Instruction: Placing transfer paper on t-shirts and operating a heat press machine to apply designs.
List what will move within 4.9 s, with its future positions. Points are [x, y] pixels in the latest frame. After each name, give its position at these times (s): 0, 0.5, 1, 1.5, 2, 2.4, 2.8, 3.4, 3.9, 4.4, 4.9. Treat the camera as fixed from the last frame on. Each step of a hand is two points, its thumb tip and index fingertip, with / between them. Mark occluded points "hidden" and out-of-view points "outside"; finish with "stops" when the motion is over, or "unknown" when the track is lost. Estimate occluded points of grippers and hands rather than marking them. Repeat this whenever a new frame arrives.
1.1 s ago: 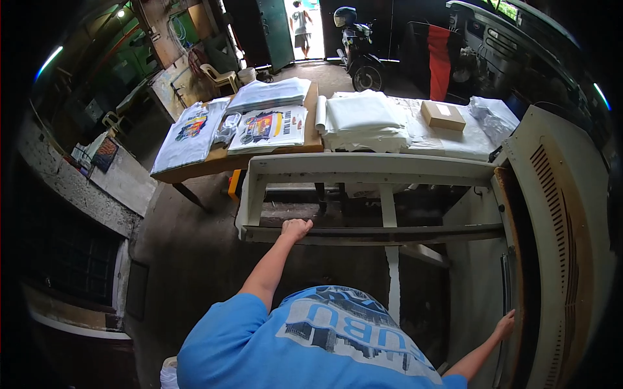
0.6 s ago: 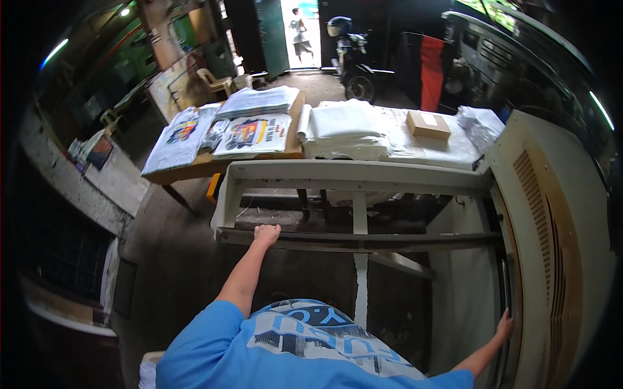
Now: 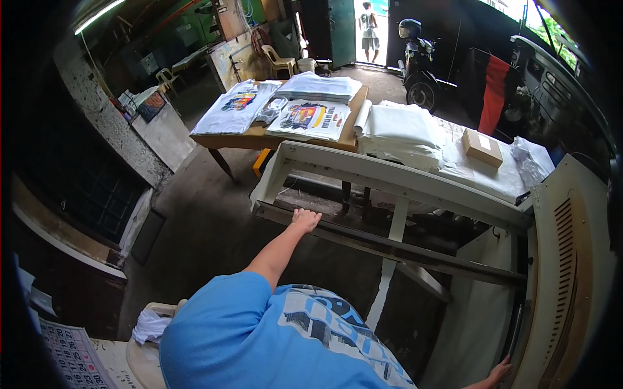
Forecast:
left hand: [320, 214]/[311, 220] [319, 215]/[311, 220] [315, 215]/[309, 217] [321, 219]/[314, 219] [272, 264]/[276, 261] [208, 295]/[211, 298] [225, 310]/[227, 313] [190, 231]/[192, 234] [214, 210]/[219, 210] [183, 205]/[186, 206] [172, 200]/[174, 201]
right hand: [508, 355]/[510, 367] [509, 356]/[512, 364] [488, 340]/[498, 346] [399, 310]/[406, 311] [348, 283]/[364, 274] [284, 216]/[288, 201] [279, 182]/[286, 173] [281, 154]/[293, 159] [284, 155]/[295, 163] [224, 123]/[229, 120] [198, 140]/[199, 133]

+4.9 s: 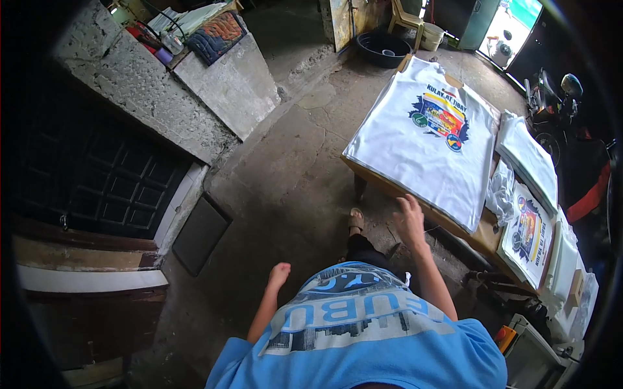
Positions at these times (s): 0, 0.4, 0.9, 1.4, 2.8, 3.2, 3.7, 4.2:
stack of white printed sleeveless shirts: [431, 136] [432, 135] [434, 137] [453, 92] [459, 71] [436, 121] [433, 136] [429, 140]
left hand: [288, 266]/[290, 265] [356, 151]/[348, 142] [363, 155]/[351, 151] [373, 35]/[378, 39] [388, 20]/[388, 23] [364, 122]/[366, 124] [350, 151]/[345, 156] [345, 152]/[346, 156]
right hand: [397, 215]/[402, 198] [463, 206]/[476, 203] [472, 219]/[473, 226] [544, 148]/[539, 150] [539, 121]/[537, 121] [476, 196]/[475, 200] [469, 225]/[468, 231] [424, 288]/[422, 288]

